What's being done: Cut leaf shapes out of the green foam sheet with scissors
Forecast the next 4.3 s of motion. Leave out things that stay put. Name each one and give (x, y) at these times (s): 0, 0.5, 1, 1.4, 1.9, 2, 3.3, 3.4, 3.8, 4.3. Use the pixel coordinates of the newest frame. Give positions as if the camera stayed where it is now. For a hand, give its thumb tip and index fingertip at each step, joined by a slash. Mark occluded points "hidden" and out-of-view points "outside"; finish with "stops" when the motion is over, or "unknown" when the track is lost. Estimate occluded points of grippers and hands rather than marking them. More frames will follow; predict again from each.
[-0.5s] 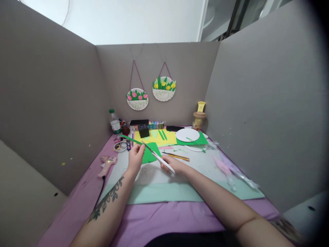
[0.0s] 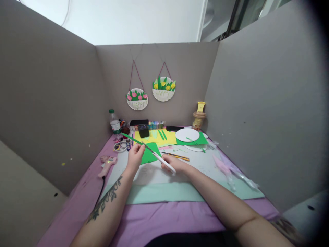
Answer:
white-handled scissors: (161, 159) (162, 160) (162, 160) (168, 150) (173, 147) (174, 146) (178, 148) stops
narrow green leaf cutout: (134, 139) (136, 139) (136, 140) (135, 141) (139, 143) (143, 144) (165, 156) stops
left hand: (145, 146)/(142, 152) (146, 147)/(142, 153) (146, 147)/(142, 153) (146, 146)/(145, 151) (149, 149)/(147, 154) (152, 153)/(149, 157) (164, 169)/(162, 173) (164, 166)/(162, 170) (163, 162)/(161, 167) (161, 160)/(161, 166)
right hand: (163, 168)/(163, 166) (163, 168)/(164, 166) (163, 168)/(164, 166) (166, 155)/(170, 155) unknown

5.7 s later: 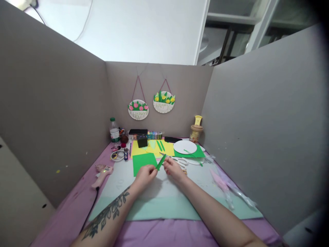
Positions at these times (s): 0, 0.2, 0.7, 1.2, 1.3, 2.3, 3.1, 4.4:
narrow green leaf cutout: (161, 162) (163, 162) (166, 162) (172, 158) (167, 161) (167, 159) (165, 163) (165, 158)
right hand: (164, 161)/(165, 162) (158, 168)/(162, 170) (163, 162)/(168, 166) (171, 156)/(176, 162) (166, 159)/(171, 165) (160, 165)/(163, 168) (172, 154)/(177, 161) (161, 164)/(166, 169)

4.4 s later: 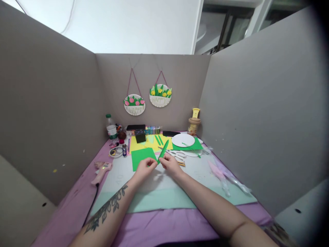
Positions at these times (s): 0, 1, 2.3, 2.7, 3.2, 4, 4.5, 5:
narrow green leaf cutout: (163, 152) (164, 158) (163, 156) (162, 159) (163, 154) (164, 156) (163, 158) (161, 153)
right hand: (159, 159)/(164, 163) (171, 149)/(174, 151) (159, 157)/(163, 161) (172, 146)/(175, 149) (154, 162)/(156, 161) (154, 163)/(155, 162) (168, 149)/(173, 155) (165, 152)/(168, 155)

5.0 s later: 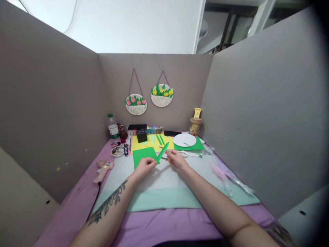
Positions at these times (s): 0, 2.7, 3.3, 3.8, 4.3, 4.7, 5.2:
narrow green leaf cutout: (162, 152) (164, 140) stops
small green foam sheet: (145, 156) (145, 156) (145, 156) (145, 156) (145, 156) (145, 158) (164, 132)
left hand: (157, 163)/(155, 167) (148, 162)/(149, 164) (148, 163)/(149, 163) (145, 164)/(148, 162) (143, 167)/(146, 165) (138, 163)/(142, 160) (126, 148)/(128, 145)

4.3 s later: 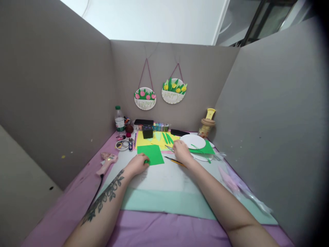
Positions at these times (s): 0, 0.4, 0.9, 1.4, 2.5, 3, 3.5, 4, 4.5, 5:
small green foam sheet: (151, 155) (150, 155) (173, 131) (152, 152) (152, 155) stops
left hand: (147, 164)/(149, 162) (142, 159)/(146, 156) (131, 143)/(133, 140) (151, 162)/(152, 159) (148, 164)/(148, 167) (146, 163)/(145, 167) (143, 163)/(142, 167) (142, 163)/(141, 167) (141, 163)/(140, 165) (146, 165)/(150, 166)
right hand: (175, 149)/(172, 148) (164, 167)/(159, 169) (182, 146)/(179, 139) (161, 167)/(154, 165) (159, 165)/(158, 166) (161, 162)/(160, 164) (164, 160)/(164, 162) (165, 160)/(165, 161) stops

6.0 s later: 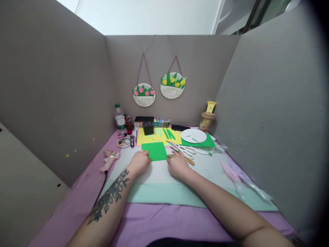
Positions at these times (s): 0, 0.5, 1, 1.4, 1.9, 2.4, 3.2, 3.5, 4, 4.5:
left hand: (151, 161)/(149, 164) (141, 162)/(141, 164) (140, 160)/(144, 160) (142, 162)/(145, 162) (144, 160)/(144, 163) (143, 159)/(144, 162) (153, 163)/(154, 163) (152, 162)/(156, 163) (144, 164)/(144, 167) (136, 158)/(141, 157)
right hand: (169, 164)/(167, 164) (172, 162)/(170, 163) (170, 158)/(167, 158) (167, 157)/(165, 158) (161, 156)/(160, 158) (160, 156)/(160, 157) (162, 155)/(160, 154) (162, 161)/(156, 162) (167, 161)/(165, 163) (168, 154)/(163, 154)

